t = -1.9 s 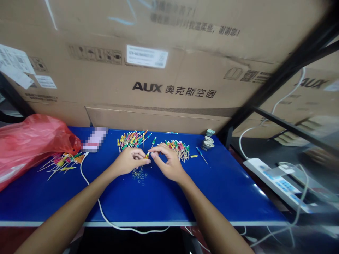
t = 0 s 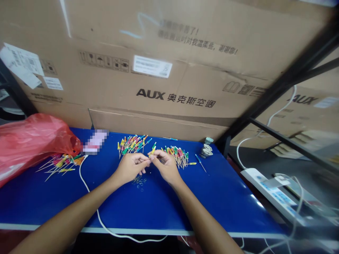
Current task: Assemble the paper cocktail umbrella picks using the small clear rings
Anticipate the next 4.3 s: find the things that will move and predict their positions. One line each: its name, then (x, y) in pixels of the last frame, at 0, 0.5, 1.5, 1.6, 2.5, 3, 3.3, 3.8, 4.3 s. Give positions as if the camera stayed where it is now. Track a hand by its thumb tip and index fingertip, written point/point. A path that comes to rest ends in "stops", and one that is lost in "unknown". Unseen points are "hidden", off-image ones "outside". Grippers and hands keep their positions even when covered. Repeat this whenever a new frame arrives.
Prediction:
yellow paper umbrella pick: (151, 153) (152, 152) (154, 150) (156, 151) (176, 149) hidden hidden hidden hidden
left hand: (150, 161)/(150, 162) (150, 160)/(148, 161) (151, 162)/(150, 165) (150, 163)/(150, 163) (141, 157)/(141, 156) (142, 157)/(142, 158) (143, 158)/(143, 159) (143, 159)/(143, 159) (139, 160)/(140, 155)
right hand: (151, 156)/(149, 156) (151, 155)/(150, 156) (151, 154)/(148, 156) (156, 150)/(153, 150) (178, 151)/(175, 149) (182, 151)/(179, 147) (180, 154)/(176, 149) (176, 151)/(174, 152) (144, 165)/(140, 156)

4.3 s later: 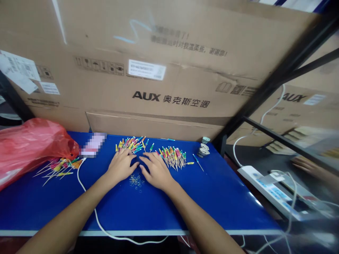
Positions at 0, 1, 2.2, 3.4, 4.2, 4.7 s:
green paper umbrella pick: hidden hidden (150, 151) (144, 155) stops
left hand: (138, 162)/(138, 156) (134, 156)/(133, 155) (146, 163)/(144, 163) (144, 160)/(141, 165) (145, 163)/(144, 166) (142, 159)/(142, 162)
right hand: (142, 166)/(138, 158) (145, 164)/(142, 160) (149, 155)/(150, 157) (150, 156)/(151, 158) (149, 158)/(148, 160) (153, 155)/(152, 159)

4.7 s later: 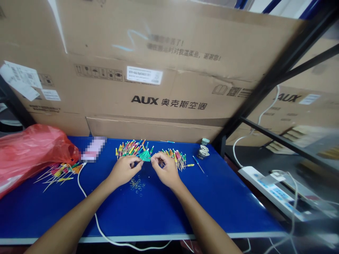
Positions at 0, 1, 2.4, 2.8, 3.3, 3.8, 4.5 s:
green paper umbrella pick: (145, 156) (143, 152) (148, 159) (149, 156) (141, 161) (140, 161) (140, 157)
left hand: (142, 162)/(142, 165) (144, 160)/(146, 162) (148, 166)/(149, 168) (147, 164)/(150, 167) (141, 153)/(142, 153) (142, 155)/(140, 157) (144, 160)/(140, 157)
right hand: (152, 158)/(152, 162) (150, 159)/(147, 159) (151, 159)/(147, 162) (150, 158)/(149, 164) (142, 164)/(143, 169) (140, 169)/(136, 172) (140, 168)/(136, 172)

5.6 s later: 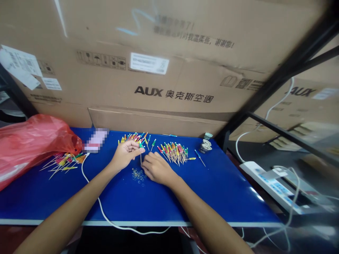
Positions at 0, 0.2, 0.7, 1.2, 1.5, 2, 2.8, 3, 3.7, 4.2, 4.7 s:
green paper umbrella pick: (141, 147) (142, 147) (148, 156) (148, 155) (147, 156) (147, 155) (147, 155) (146, 154) (153, 149) stops
left hand: (144, 150)/(139, 148) (145, 151)/(141, 149) (150, 159)/(150, 156) (150, 159)/(149, 156) (149, 158)/(150, 156) (147, 156)/(149, 154) (147, 155)/(147, 155) (147, 155)/(146, 153) (149, 155)/(151, 157) stops
right hand: (143, 167)/(143, 167) (148, 161)/(146, 162) (153, 151)/(152, 152) (154, 151)/(150, 151) (151, 154)/(149, 153) (150, 154)/(149, 151) (149, 154)/(149, 152) (149, 153)/(149, 152) (151, 152)/(152, 153) (150, 152)/(149, 154) (150, 151)/(149, 153)

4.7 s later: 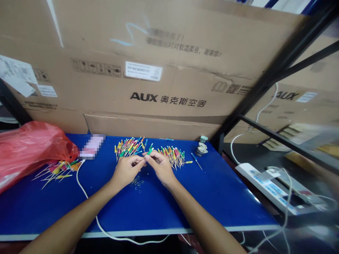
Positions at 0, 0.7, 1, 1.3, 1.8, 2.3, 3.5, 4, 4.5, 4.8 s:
green paper umbrella pick: (149, 152) (151, 150) (180, 144) (177, 149) hidden hidden hidden hidden hidden hidden
left hand: (146, 160)/(146, 162) (147, 164)/(147, 160) (134, 159)/(134, 157) (132, 158)/(131, 157) (129, 155)/(128, 156) (132, 154)/(130, 156) (147, 163)/(146, 166) (145, 162)/(145, 166) (144, 160)/(142, 165) (145, 161)/(145, 165)
right hand: (146, 156)/(145, 158) (148, 154)/(149, 156) (179, 146)/(181, 139) (177, 153)/(177, 146) (178, 151)/(176, 148) (174, 149)/(173, 147) (148, 158)/(146, 160) (150, 158)/(149, 162) (151, 157)/(151, 162) (149, 157)/(148, 159)

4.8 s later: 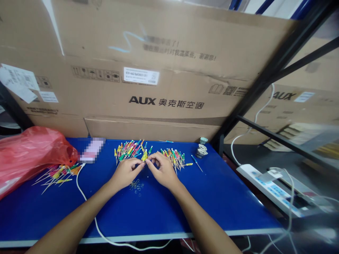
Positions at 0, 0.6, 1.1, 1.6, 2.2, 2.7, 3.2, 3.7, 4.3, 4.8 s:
yellow paper umbrella pick: (145, 157) (142, 156) (145, 157) (145, 156) (144, 154) (142, 149) (146, 159) (148, 160) (148, 154) (137, 160)
left hand: (144, 164)/(144, 168) (142, 162)/(141, 166) (143, 163)/(144, 167) (143, 162)/(144, 165) (141, 160)/(144, 162) (142, 158)/(145, 161) (146, 165)/(149, 165) (146, 164)/(150, 162) (142, 159)/(144, 158) (136, 152)/(136, 155)
right hand: (148, 160)/(147, 162) (151, 161)/(150, 164) (150, 161)/(149, 164) (151, 160)/(150, 161) (152, 158)/(151, 161) (145, 160)/(141, 155) (147, 159)/(143, 158) (149, 158)/(146, 157) (150, 156)/(147, 160) (139, 166)/(139, 167)

